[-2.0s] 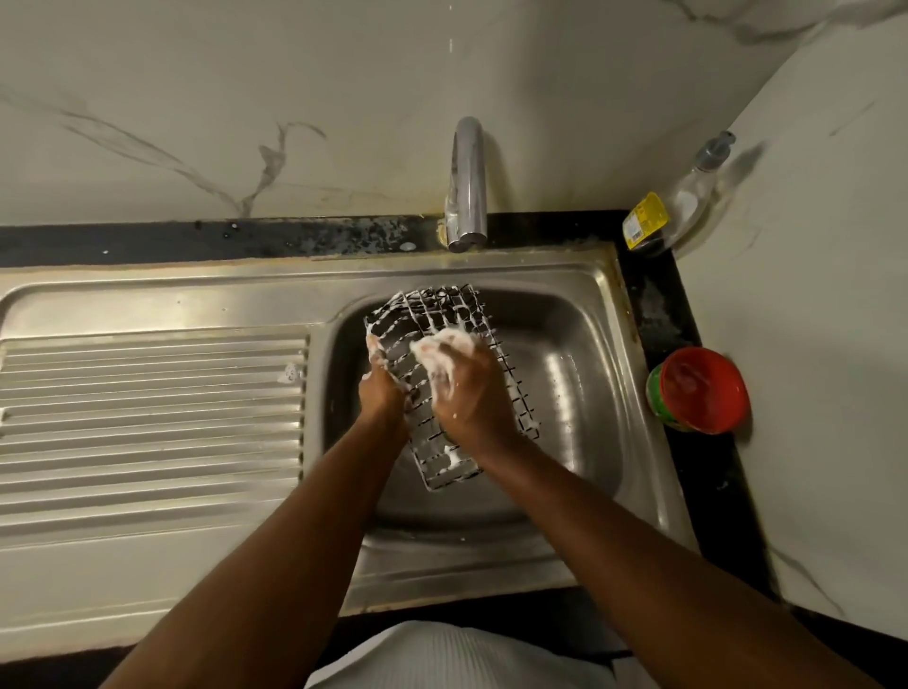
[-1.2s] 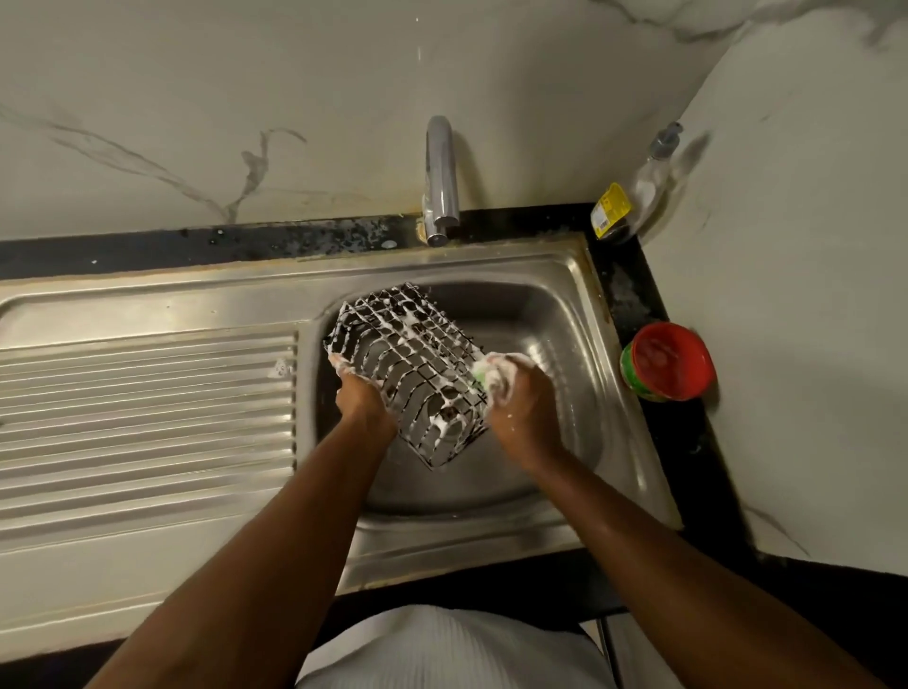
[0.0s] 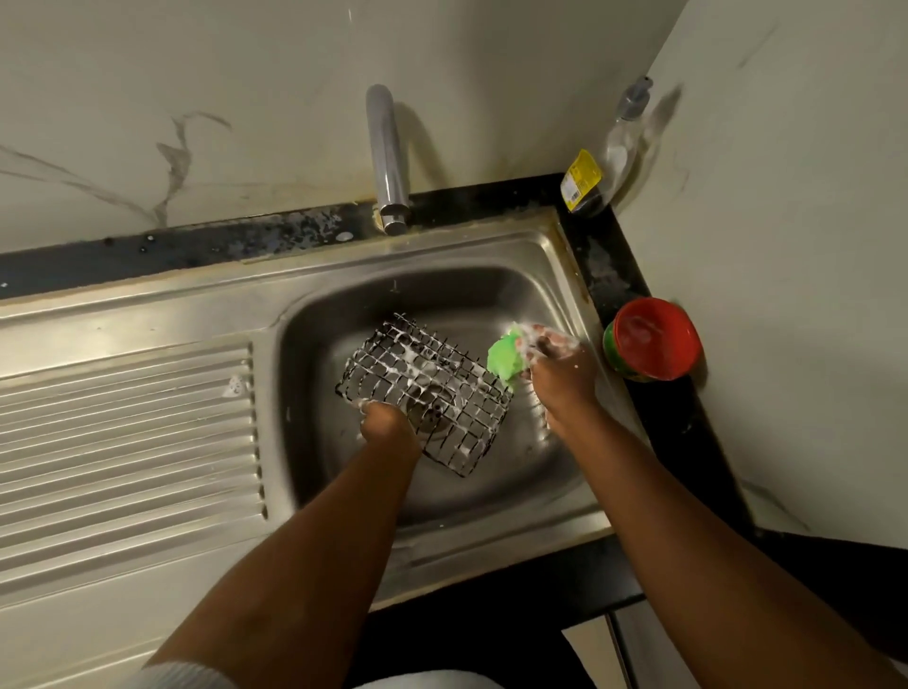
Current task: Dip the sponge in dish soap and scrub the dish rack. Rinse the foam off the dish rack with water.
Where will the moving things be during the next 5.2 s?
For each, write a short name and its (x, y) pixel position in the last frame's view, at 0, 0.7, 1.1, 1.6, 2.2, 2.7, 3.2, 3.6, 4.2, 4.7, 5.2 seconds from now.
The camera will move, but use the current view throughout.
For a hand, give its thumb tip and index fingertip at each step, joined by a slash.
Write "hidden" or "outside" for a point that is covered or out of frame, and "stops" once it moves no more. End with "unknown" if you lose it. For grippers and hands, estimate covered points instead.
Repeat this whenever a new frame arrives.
black wire dish rack: (426, 392) (434, 405) (434, 405) (434, 405) (434, 405) (434, 405) (432, 402) (429, 404) (434, 387) (408, 328) (377, 344)
green soapy sponge: (508, 355) (567, 325) (662, 320) hidden hidden hidden (647, 354) stops
chrome faucet lever: (384, 196) (384, 196) (384, 196) (384, 196) (385, 202) (385, 207) (380, 218) stops
left hand: (401, 412)/(376, 403) (397, 350)/(352, 376) (523, 318)/(491, 314) (490, 331)/(478, 337) (353, 322)/(347, 334) (362, 332)/(358, 340) (374, 379)/(347, 387) (372, 368)/(354, 380) (357, 344)/(349, 369) (318, 292)/(349, 327) (300, 315)/(322, 332)
right hand: (524, 350)/(525, 332) (584, 327)/(591, 308) (694, 329)/(697, 308) (630, 300)/(630, 290) (414, 194)/(424, 226) (402, 219)/(409, 215) (400, 270)/(419, 277) (413, 334)/(425, 340) (407, 324)/(414, 313) (360, 273)/(380, 258) (379, 286)/(365, 251)

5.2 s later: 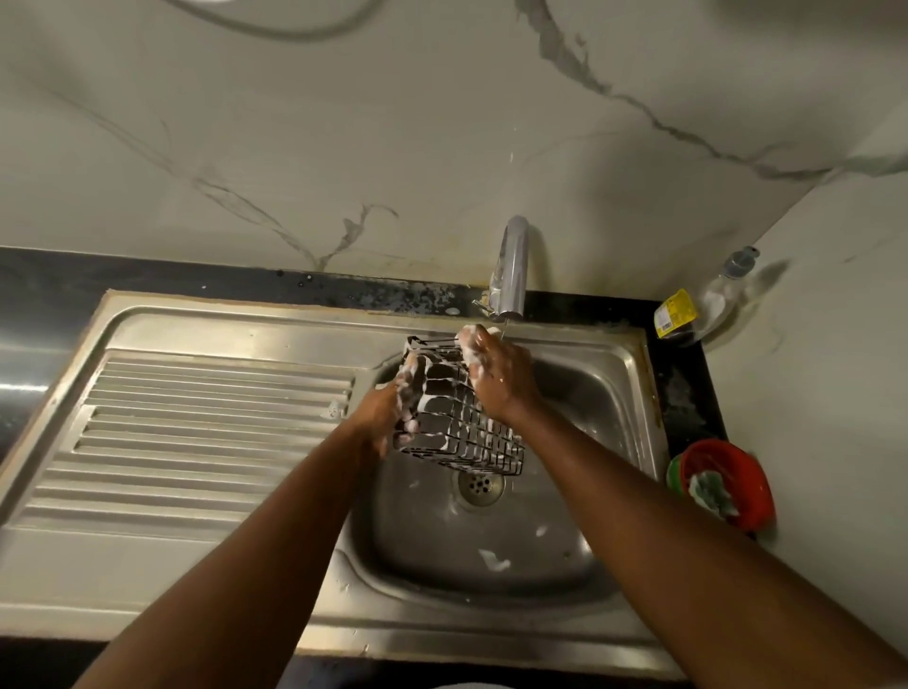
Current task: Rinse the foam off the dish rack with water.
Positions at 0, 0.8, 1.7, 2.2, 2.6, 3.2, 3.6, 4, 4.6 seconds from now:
black wire dish rack: (457, 409) (469, 430) (464, 443) (462, 430) (460, 428) (453, 426) stops
left hand: (403, 368)/(417, 387) (453, 356)/(471, 379) (451, 362)/(447, 386) (432, 344)/(434, 367) (429, 346)/(429, 358) (413, 350)/(399, 357) (397, 369)/(390, 381) (422, 360)/(405, 373) (399, 370)/(404, 384)
right hand: (473, 361)/(468, 329) (477, 354)/(480, 369) (459, 372)/(451, 393) (453, 358)/(445, 379) (460, 353)/(454, 385) (502, 377)/(497, 401) (424, 370)/(439, 357) (498, 404)/(499, 424) (475, 356)/(484, 390)

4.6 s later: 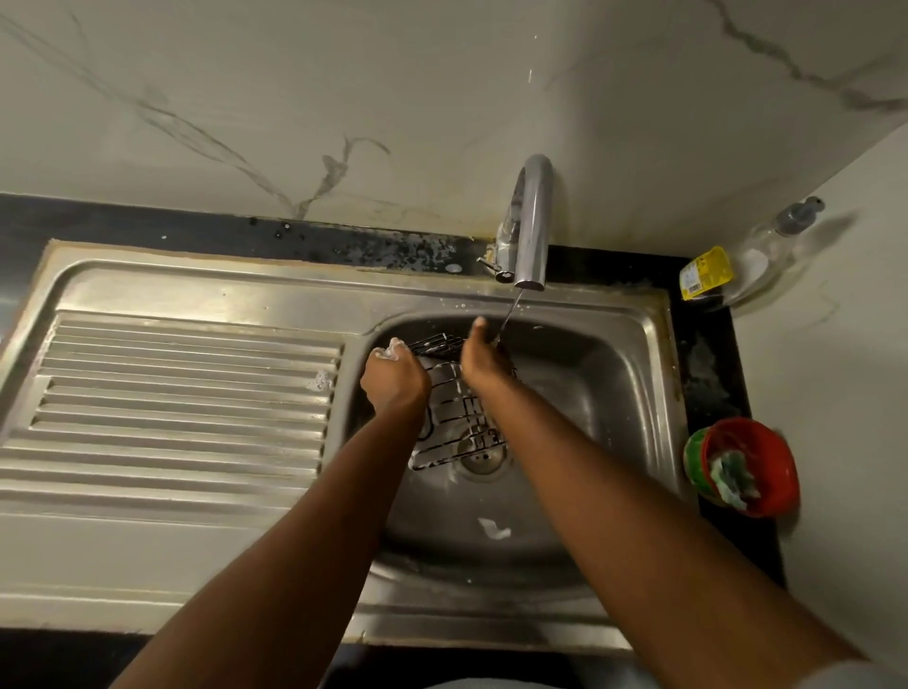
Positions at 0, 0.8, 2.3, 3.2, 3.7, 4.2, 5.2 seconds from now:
black wire dish rack: (451, 402) (457, 391) (443, 384) (458, 391) (455, 379) (458, 373) (505, 403)
left hand: (393, 338)/(399, 352) (384, 331)/(388, 347) (378, 320)/(383, 338) (381, 339)/(384, 346) (414, 334)/(401, 337) (417, 319)/(432, 330) (498, 332)/(498, 338)
right hand: (478, 320)/(486, 356) (506, 362)/(508, 376) (457, 343)/(481, 352) (422, 327)/(450, 317) (429, 339)/(455, 326) (455, 352)/(466, 317) (551, 333)/(533, 331)

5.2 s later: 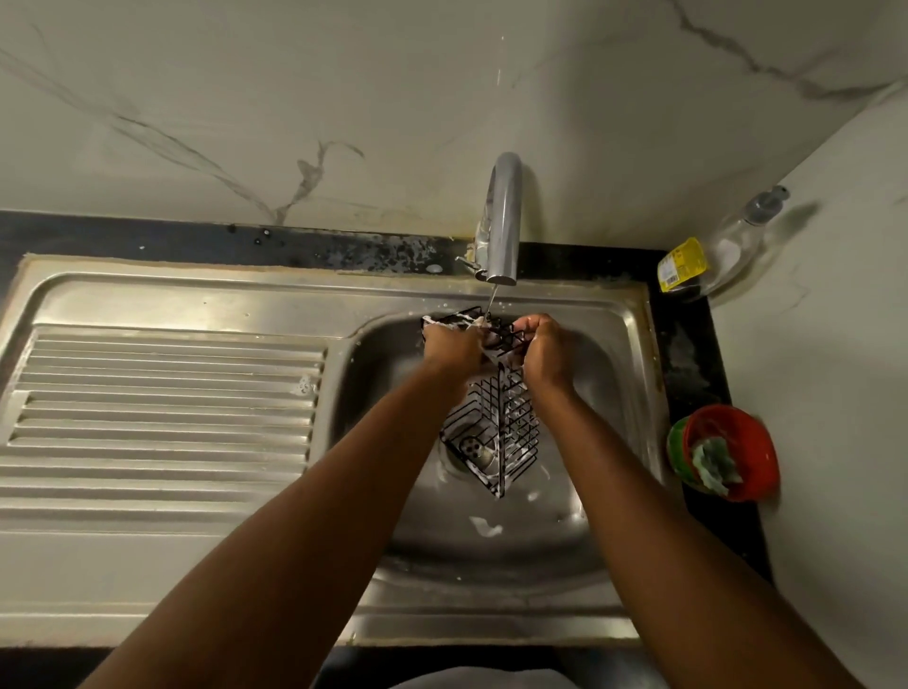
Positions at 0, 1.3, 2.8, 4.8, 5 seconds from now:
black wire dish rack: (490, 401) (503, 435) (472, 392) (454, 386) (462, 382)
left hand: (480, 330)/(480, 336) (462, 332)/(490, 339) (431, 354)/(451, 365) (415, 320)/(382, 359) (464, 328)/(396, 342)
right hand: (532, 329)/(514, 328) (468, 339)/(479, 307) (509, 400)/(461, 338) (472, 322)/(521, 327) (505, 325)/(512, 344)

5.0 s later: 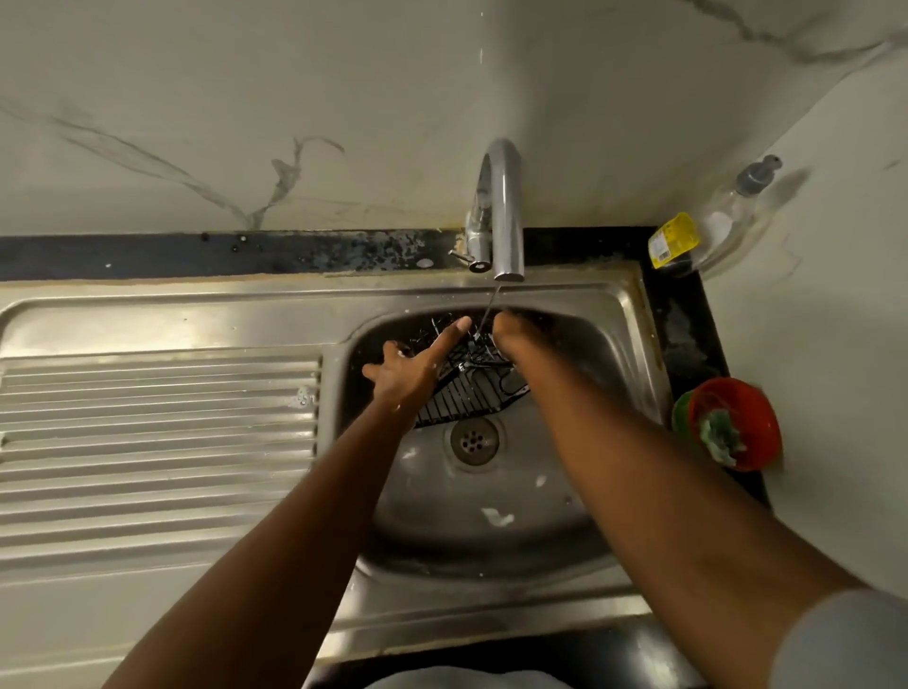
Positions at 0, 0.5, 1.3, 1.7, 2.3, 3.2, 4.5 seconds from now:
black wire dish rack: (465, 376) (462, 382) (461, 390) (447, 385) (453, 385) (456, 387) (454, 379)
left hand: (466, 324)/(393, 342) (431, 326)/(387, 351) (380, 368)/(404, 376) (359, 391)/(393, 394) (473, 360)/(427, 322) (470, 357)/(412, 335) (466, 358)/(411, 325)
right hand: (503, 314)/(510, 333) (440, 352)/(445, 318) (532, 317)/(528, 341) (468, 324)/(486, 306) (445, 311)/(451, 275) (438, 303)/(471, 296) (491, 320)/(513, 303)

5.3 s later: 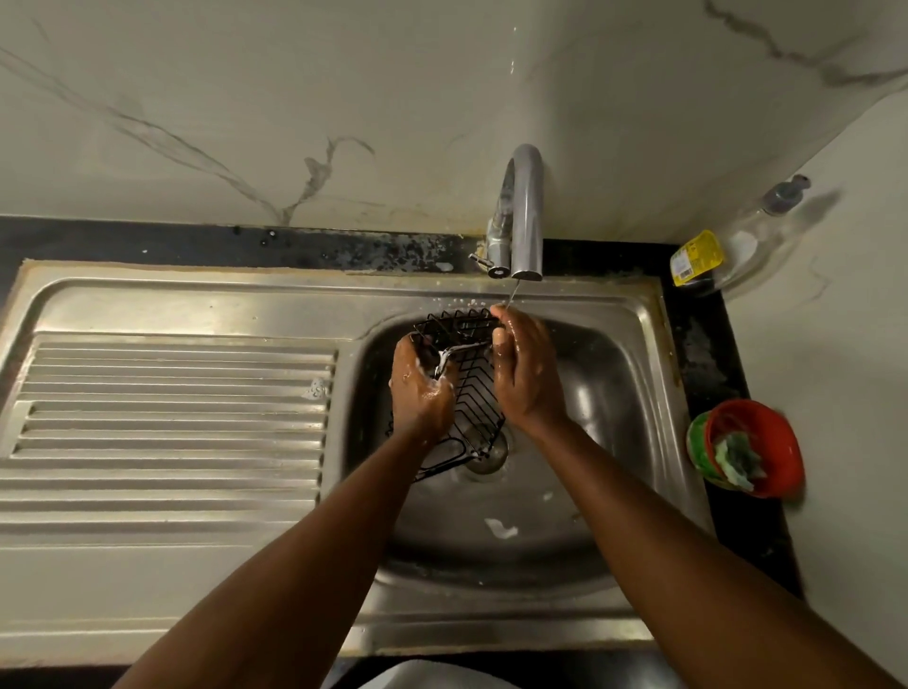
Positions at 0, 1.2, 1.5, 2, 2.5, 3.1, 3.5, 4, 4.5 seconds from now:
black wire dish rack: (465, 391) (500, 416) (500, 422) (482, 421) (478, 388) (471, 390) (474, 406) (480, 462) (470, 455)
left hand: (445, 365)/(416, 337) (465, 381)/(432, 358) (458, 370)/(427, 365) (452, 380)/(413, 350) (429, 364)/(402, 328) (392, 384)/(402, 382) (379, 347)/(398, 351) (456, 370)/(464, 375) (480, 367)/(480, 369)
right hand: (503, 328)/(502, 305) (478, 345)/(484, 340) (445, 343)/(439, 326) (466, 332)/(467, 358) (495, 318)/(487, 334) (542, 328)/(516, 366) (544, 353)/(521, 352) (496, 360)/(481, 367) (460, 360)/(437, 349)

